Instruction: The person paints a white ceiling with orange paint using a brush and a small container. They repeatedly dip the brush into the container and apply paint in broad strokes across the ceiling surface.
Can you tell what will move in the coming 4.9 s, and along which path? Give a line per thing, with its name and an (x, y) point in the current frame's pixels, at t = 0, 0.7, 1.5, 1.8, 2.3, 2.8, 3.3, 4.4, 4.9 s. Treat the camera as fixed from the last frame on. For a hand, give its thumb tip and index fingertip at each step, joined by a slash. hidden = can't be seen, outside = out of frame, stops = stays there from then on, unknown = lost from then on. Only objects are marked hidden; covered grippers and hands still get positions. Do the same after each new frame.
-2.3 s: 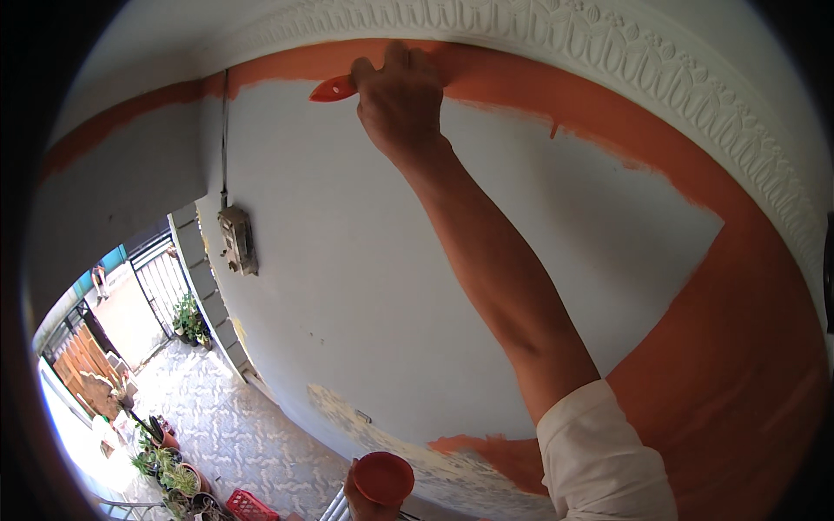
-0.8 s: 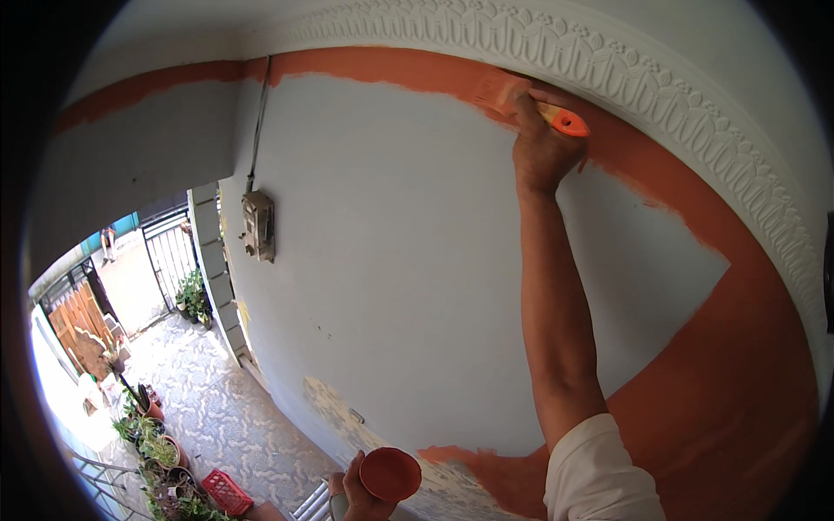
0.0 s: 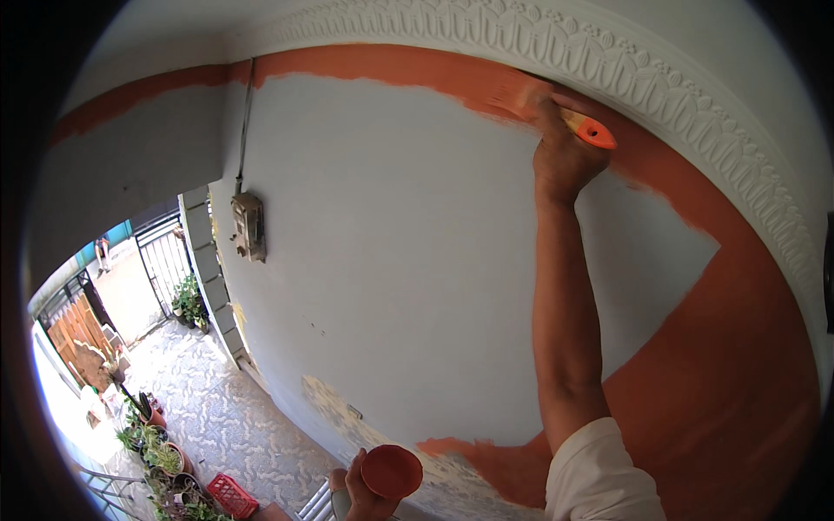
orange-handled paintbrush: (554, 113) (529, 237) (694, 287) (684, 263) (559, 168) (729, 287) (651, 227) (515, 156) (586, 157)
small red paint cup: (391, 473) (400, 483) (403, 489) (389, 483) (383, 489) (395, 487) (391, 486) (368, 489) (357, 480)
left hand: (352, 450)/(385, 448) (361, 458)/(392, 455) (370, 464)/(402, 462) (361, 463)/(386, 460) (356, 469)/(390, 465) (368, 467)/(409, 466) (364, 466)/(403, 464) (338, 471)/(374, 464) (329, 467)/(363, 456)
right hand: (548, 94)/(549, 100) (525, 240)/(524, 246) (693, 277)/(697, 278) (681, 258)/(680, 255) (546, 166)/(545, 172) (722, 273)/(724, 276) (651, 223)/(653, 216) (528, 163)/(526, 161) (580, 144)/(581, 147)

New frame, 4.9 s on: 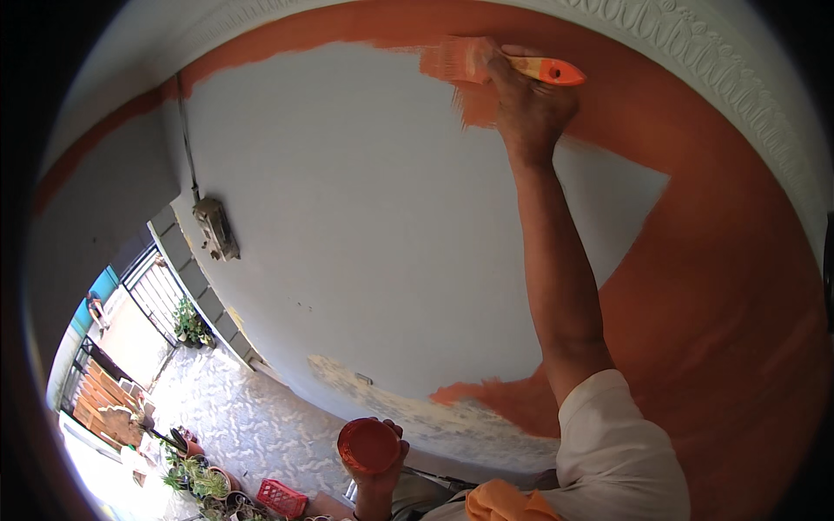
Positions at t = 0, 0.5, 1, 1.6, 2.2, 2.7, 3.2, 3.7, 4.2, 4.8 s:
orange-handled paintbrush: (506, 64) (735, 224) (702, 213) (494, 149) (684, 227) (606, 223) (544, 275) (632, 261) (475, 206) (506, 202)
small red paint cup: (369, 447) (395, 450) (400, 454) (406, 453) (407, 449) (400, 453) (402, 442) (412, 452) (391, 455) (383, 452)
left hand: (339, 440)/(369, 421) (365, 437)/(398, 425) (372, 438)/(407, 427) (376, 441)/(407, 425) (381, 434)/(409, 422) (371, 436)/(406, 426) (378, 429)/(415, 416) (388, 437)/(423, 429) (366, 440)/(397, 426) (358, 438)/(387, 426)
right hand: (495, 52)/(498, 55) (721, 198)/(731, 197) (694, 200)/(701, 199) (480, 143)/(488, 142) (676, 213)/(677, 218) (593, 215)/(599, 216) (542, 278)/(543, 277) (638, 254)/(638, 252) (487, 210)/(481, 198) (490, 195)/(497, 189)

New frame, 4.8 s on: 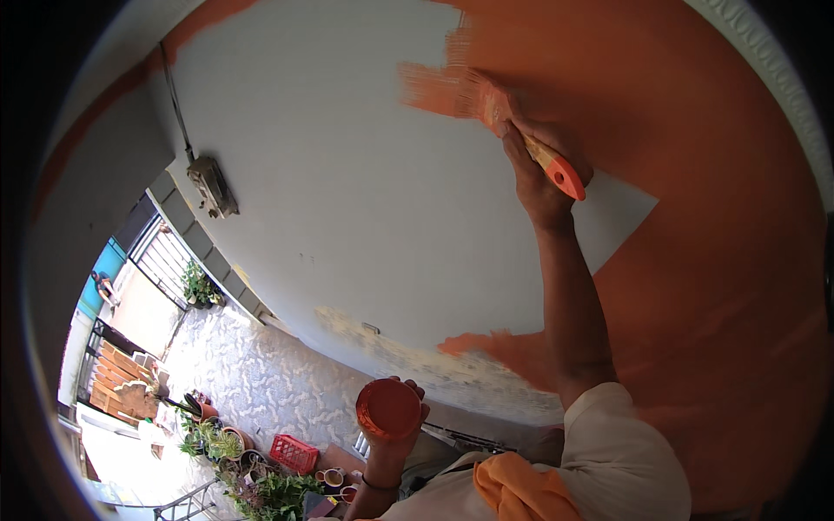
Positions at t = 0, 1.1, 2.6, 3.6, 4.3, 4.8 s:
orange-handled paintbrush: (526, 138) (608, 189) (704, 190) (525, 21) (661, 47) (432, 70)
small red paint cup: (388, 410) (409, 414) (399, 406) (389, 410) (380, 414) (379, 422)
left hand: (362, 395)/(393, 382) (380, 398)/(411, 383) (372, 384)/(402, 378) (358, 390)/(386, 380) (351, 402)/(380, 384) (349, 405)/(376, 391)
right hand: (507, 130)/(516, 123) (604, 170)/(597, 163) (685, 167)/(688, 164) (513, 20)/(508, 4) (631, 20)/(629, 14) (419, 74)/(417, 72)

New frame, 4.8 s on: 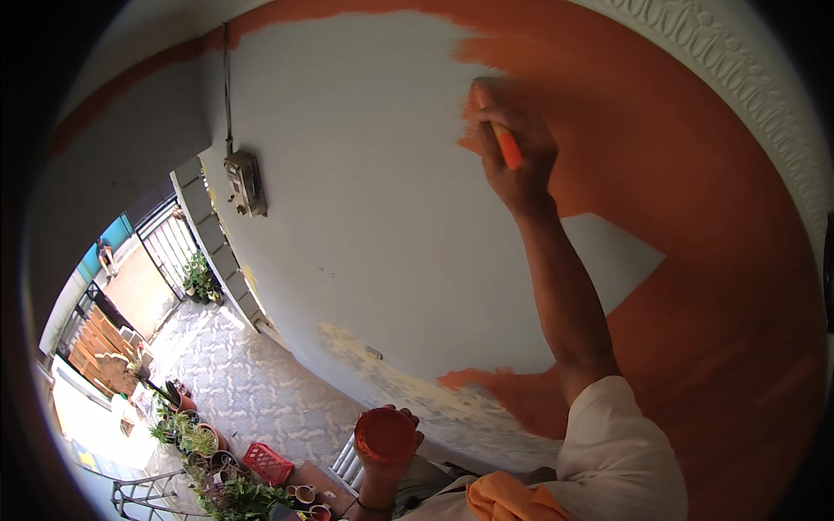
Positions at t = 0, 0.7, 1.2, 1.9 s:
orange-handled paintbrush: (495, 122) (447, 253) (530, 97) (482, 227)
right hand: (483, 124)/(484, 122) (455, 244)/(456, 251) (523, 94)/(517, 90) (489, 212)/(486, 221)

